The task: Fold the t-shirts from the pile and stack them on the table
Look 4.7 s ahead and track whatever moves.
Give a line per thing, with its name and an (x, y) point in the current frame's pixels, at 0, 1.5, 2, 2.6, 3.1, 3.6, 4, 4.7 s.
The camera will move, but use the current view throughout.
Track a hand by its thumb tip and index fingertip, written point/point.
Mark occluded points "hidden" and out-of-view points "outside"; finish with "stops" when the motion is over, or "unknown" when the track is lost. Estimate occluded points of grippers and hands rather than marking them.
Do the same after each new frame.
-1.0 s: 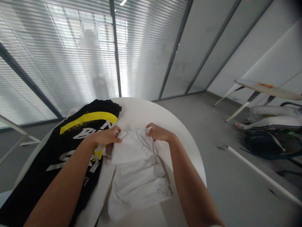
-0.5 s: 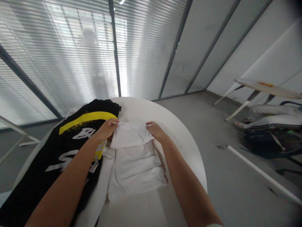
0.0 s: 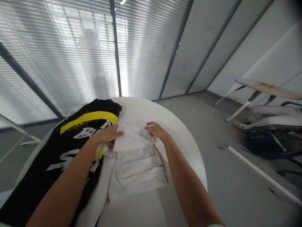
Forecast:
white t-shirt: (135, 160) (136, 159) (136, 160) (136, 148) (136, 146) (136, 136) (137, 130) (137, 129)
right hand: (145, 128)/(146, 125) (151, 125)/(150, 123) (146, 128)/(149, 123) (146, 125)/(144, 123) (146, 127)/(143, 126) (150, 128)/(149, 128) (147, 132)/(145, 126) (157, 146)/(156, 146)

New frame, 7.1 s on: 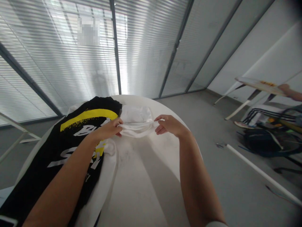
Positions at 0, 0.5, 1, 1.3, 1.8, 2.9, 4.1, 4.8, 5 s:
white t-shirt: (137, 123) (139, 128) (137, 129) (136, 129) (140, 129) (139, 137) (139, 139) (139, 142) (139, 142)
left hand: (123, 128)/(123, 127) (124, 138)/(122, 139) (131, 121)/(129, 125) (130, 120)/(129, 124) (130, 135)/(129, 135) (127, 151)/(125, 155) (124, 158)/(121, 158) (120, 123)/(118, 128) (125, 125)/(123, 126)
right hand: (157, 123)/(154, 122) (161, 141)/(157, 133) (138, 144)/(142, 126) (148, 134)/(144, 125) (164, 139)/(157, 133) (153, 141)/(157, 144) (152, 138)/(157, 140) (149, 123)/(150, 122) (147, 126)/(151, 121)

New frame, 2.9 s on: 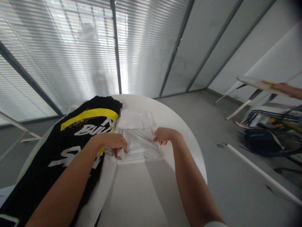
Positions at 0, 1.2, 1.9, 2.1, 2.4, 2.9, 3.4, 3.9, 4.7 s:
white t-shirt: (139, 137) (139, 139) (139, 142) (139, 142) (141, 150) (141, 146) (138, 127) (136, 136) (136, 136)
left hand: (127, 151)/(125, 155) (124, 157)/(121, 157) (120, 123)/(118, 128) (125, 124)/(123, 126) (127, 126)/(122, 130) (127, 127)/(125, 124) (121, 124)/(119, 119) (123, 124)/(120, 125) (122, 145)/(125, 124)
right hand: (153, 141)/(157, 143) (152, 137)/(157, 139) (149, 123)/(150, 122) (147, 126)/(151, 121) (148, 123)/(149, 127) (152, 123)/(150, 122) (155, 121)/(151, 117) (151, 131)/(152, 130) (150, 129)/(149, 125)

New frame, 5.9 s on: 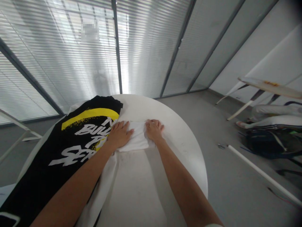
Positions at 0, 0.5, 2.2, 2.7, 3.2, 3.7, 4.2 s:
white t-shirt: (137, 136) (137, 137) (186, 134) stops
black t-shirt with yellow and white print: (68, 151) (68, 151) (68, 151) (68, 151) (68, 151) (68, 151) (71, 161)
left hand: (132, 130)/(129, 122) (123, 137)/(123, 129) (103, 142)/(104, 135) (104, 144)/(105, 136) (106, 146)/(107, 136) (74, 138)/(69, 136) (79, 144)/(71, 137)
right hand: (148, 123)/(147, 122) (156, 126)/(155, 120) (174, 127)/(178, 125) (150, 145)/(151, 134) (146, 151)/(145, 140) stops

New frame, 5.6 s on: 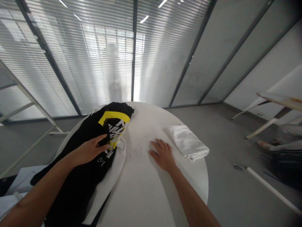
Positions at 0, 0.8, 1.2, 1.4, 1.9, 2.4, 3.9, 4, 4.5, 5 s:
black t-shirt with yellow and white print: (85, 159) (96, 161) (109, 159) (113, 159) (115, 158) (120, 157) (128, 163) (128, 163) (130, 160) (131, 160)
left hand: (109, 144)/(106, 135) (140, 145)/(145, 139) (161, 149)/(168, 144) (165, 151)/(171, 145) (131, 150)/(135, 150) (133, 172)/(136, 165) (123, 130)/(125, 129) (121, 128)/(123, 126) (117, 125)/(117, 123) (116, 125)/(117, 123)
right hand: (151, 151)/(152, 142) (151, 151)/(152, 142) (157, 152)/(155, 145) (161, 149)/(159, 144) (160, 148)/(157, 145) (175, 148)/(172, 146) (139, 137)/(134, 137) (135, 135)/(130, 134) (137, 130)/(136, 128) (159, 121)/(158, 121)

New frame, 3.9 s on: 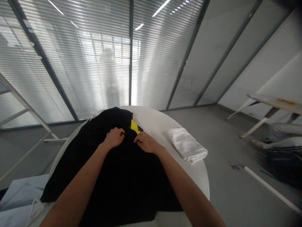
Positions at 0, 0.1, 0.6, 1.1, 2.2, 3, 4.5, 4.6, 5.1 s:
black t-shirt with yellow and white print: (128, 169) (129, 169) (130, 166) (131, 167) (128, 167) (130, 167) (129, 160) (129, 161) (130, 164)
left hand: (123, 135)/(125, 134) (121, 133)/(122, 131) (117, 130)/(116, 128) (115, 130)/(116, 128) (100, 125)/(99, 124) (123, 135)/(125, 132) stops
right hand: (139, 142)/(134, 142) (135, 140)/(130, 139) (136, 134)/(136, 133) (158, 125)/(157, 124) (154, 132)/(153, 129) (158, 127)/(157, 125) (144, 126)/(146, 121) (145, 126)/(147, 121) (160, 122)/(166, 122)

